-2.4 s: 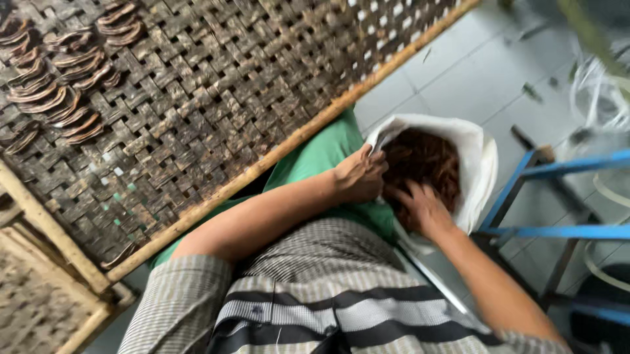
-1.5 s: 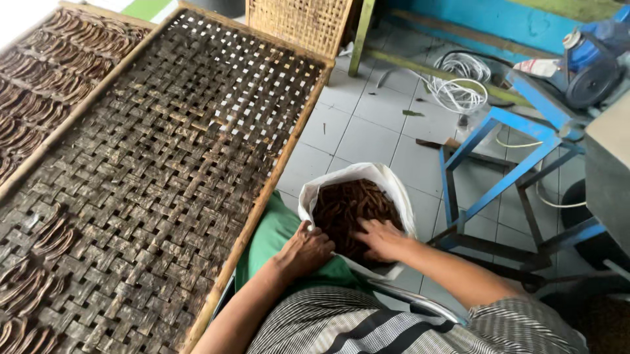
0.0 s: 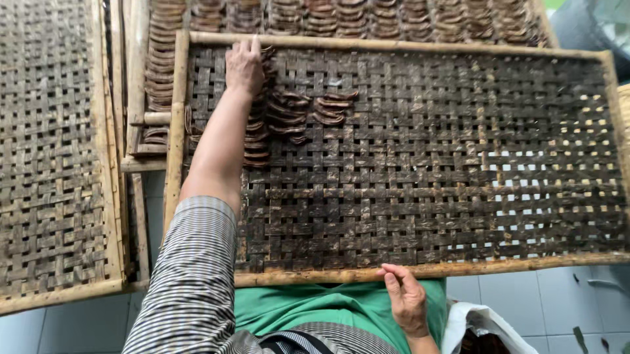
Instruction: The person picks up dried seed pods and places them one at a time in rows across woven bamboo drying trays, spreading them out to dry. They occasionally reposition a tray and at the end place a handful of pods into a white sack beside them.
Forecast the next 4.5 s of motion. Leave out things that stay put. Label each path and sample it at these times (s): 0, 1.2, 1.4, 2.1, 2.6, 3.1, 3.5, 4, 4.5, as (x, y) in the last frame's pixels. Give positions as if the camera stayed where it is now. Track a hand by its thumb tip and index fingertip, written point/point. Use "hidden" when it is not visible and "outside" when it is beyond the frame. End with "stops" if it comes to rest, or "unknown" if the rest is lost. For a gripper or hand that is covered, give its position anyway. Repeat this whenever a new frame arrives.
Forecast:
large bunch of dried brown pods: (258, 98) (258, 106) (255, 113) (250, 124) (243, 128) (210, 115) (208, 121) (249, 141) (244, 148)
small bunch of dried brown pods: (333, 108) (333, 108) (333, 108) (333, 108) (333, 108) (330, 110) (318, 105) (294, 102) (298, 97)
left hand: (256, 54)/(259, 30) (264, 94)/(269, 78) (256, 105)/(265, 88) (255, 121)/(254, 107) (248, 128)/(253, 114) (218, 104)/(214, 94) (212, 115)/(214, 108) (244, 139)/(253, 126) (244, 143)/(247, 134)
right hand: (389, 276)/(385, 267) (400, 267)/(393, 257) (400, 266)/(394, 258) (389, 259)/(386, 251) (368, 152)/(376, 145) (340, 102)/(340, 98) (320, 78)/(317, 70) (294, 101)/(292, 95) (298, 96)/(301, 94)

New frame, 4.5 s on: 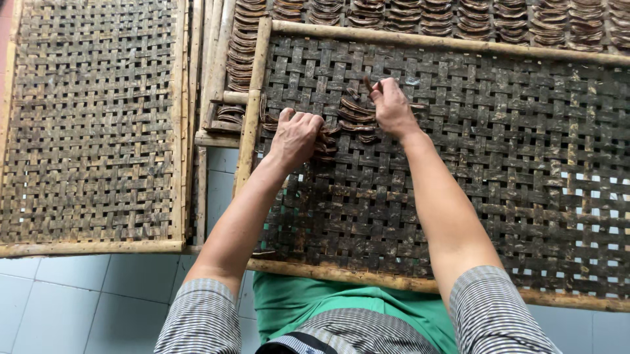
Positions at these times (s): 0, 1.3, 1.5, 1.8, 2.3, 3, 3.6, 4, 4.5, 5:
large bunch of dried brown pods: (313, 136) (359, 160) (359, 166) (333, 155) (330, 166) (326, 149) (324, 147) (305, 138) (321, 159) (299, 139)
small bunch of dried brown pods: (374, 90) (400, 146) (408, 152) (400, 162) (396, 125) (381, 89) (353, 108) (351, 115) (377, 95) (350, 134)
left hand: (314, 131)/(318, 122) (375, 168)/(368, 150) (376, 175)/(368, 161) (357, 159)/(351, 150) (344, 162)/(339, 152) (326, 146)/(330, 134) (327, 145)/(330, 129) (314, 144)/(309, 125) (315, 160)/(327, 142) (317, 132)/(305, 114)
right hand: (374, 89)/(377, 87) (404, 140)/(397, 140) (421, 142)/(418, 139) (398, 154)/(394, 160) (409, 110)/(403, 112) (380, 91)/(383, 85) (358, 100)/(358, 89) (359, 109)/(354, 98) (372, 100)/(370, 94) (350, 127)/(346, 126)

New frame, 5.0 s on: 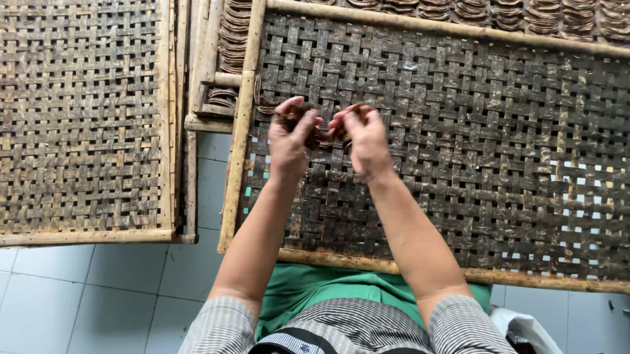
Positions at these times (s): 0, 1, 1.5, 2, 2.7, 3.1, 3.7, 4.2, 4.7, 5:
large bunch of dried brown pods: (297, 122) (326, 138) (320, 133) (225, 132) (201, 180) (178, 192) (258, 236) (255, 225) (530, 307) outside
small bunch of dried brown pods: (349, 118) (388, 111) (385, 127) (313, 137) (268, 89) (258, 80) (259, 132) (320, 179) (545, 326) outside
left hand: (316, 114)/(304, 95) (329, 139)/(335, 110) (323, 118)/(328, 107) (233, 124)/(230, 116) (222, 171)/(211, 157) (209, 187)/(188, 166) (272, 235)/(277, 214) (270, 232)/(270, 206) (502, 287)/(497, 260) outside
right hand: (350, 110)/(346, 109) (385, 101)/(383, 100) (375, 121)/(374, 118) (320, 130)/(315, 125) (271, 97)/(274, 88) (255, 90)/(261, 77) (272, 131)/(269, 124) (315, 165)/(311, 155) (497, 312)/(509, 272) outside

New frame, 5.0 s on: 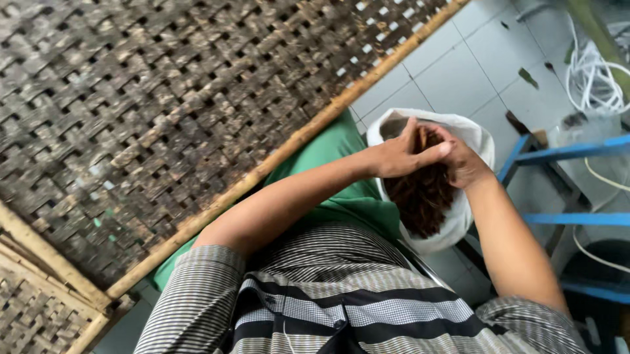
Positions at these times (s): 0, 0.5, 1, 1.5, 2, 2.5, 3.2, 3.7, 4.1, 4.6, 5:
dark woven bamboo tray: (187, 69) (187, 69) (187, 69) (187, 69) (187, 69) (158, 38) outside outside outside stops
large bunch of dried brown pods: (427, 152) (431, 169) (431, 169) (431, 169) hidden hidden hidden hidden hidden hidden hidden
small bunch of dried brown pods: (433, 157) (437, 175) (437, 175) (437, 175) hidden hidden hidden hidden hidden hidden hidden
left hand: (437, 151)/(421, 127) (399, 202)/(373, 180) (391, 194)/(366, 166) (392, 196)/(379, 145) (238, 183)/(225, 158) (53, 234)/(75, 244) outside outside (79, 351)/outside (176, 191)/(137, 165) outside
right hand: (427, 151)/(414, 129) (414, 154)/(436, 127) (384, 196)/(383, 162) (398, 186)/(408, 156) (387, 123)/(380, 108) (379, 39)/(358, 35) outside outside outside (136, 151)/(101, 183) outside

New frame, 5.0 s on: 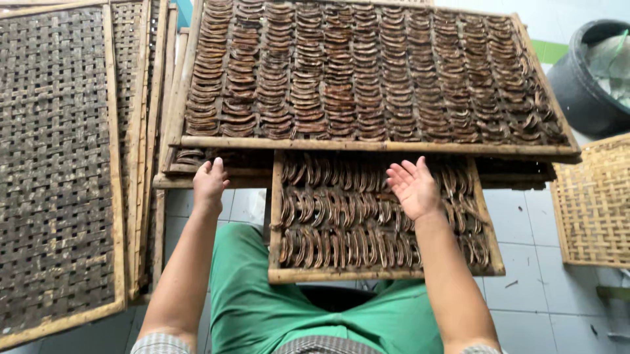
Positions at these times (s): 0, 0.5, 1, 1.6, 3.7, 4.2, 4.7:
large bamboo tray filled with rows of pods: (366, 71) (357, 60) (355, 54) (353, 175) (328, 170) stops
single curved dried pod: hidden hidden hidden (244, 80) (242, 68) (202, 54) hidden
left hand: (221, 154)/(216, 154) (192, 110)/(206, 111) (210, 101)/(217, 95) (143, 274)/(146, 234) (240, 50)/(232, 51) (214, 36)/(213, 34) unknown
right hand: (424, 156)/(402, 160) (451, 134)/(431, 141) (496, 100)/(475, 93) (461, 273)/(444, 253) unknown

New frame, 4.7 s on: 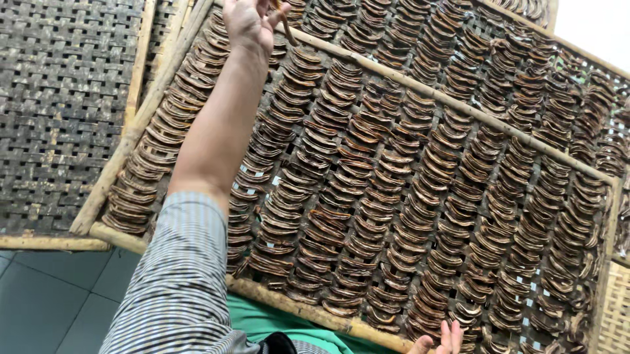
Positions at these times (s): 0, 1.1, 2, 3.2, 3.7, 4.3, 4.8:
single curved dried pod: hidden (307, 271) (337, 312) hidden hidden hidden hidden
thin stack of curved dried pods: hidden hidden hidden (321, 51) (347, 65) (342, 55) (348, 151)
right hand: (427, 334)/(448, 323) outside (334, 316)/(339, 298) outside/(407, 337) outside/(406, 337) outside/(408, 335) (389, 255)/(378, 253)

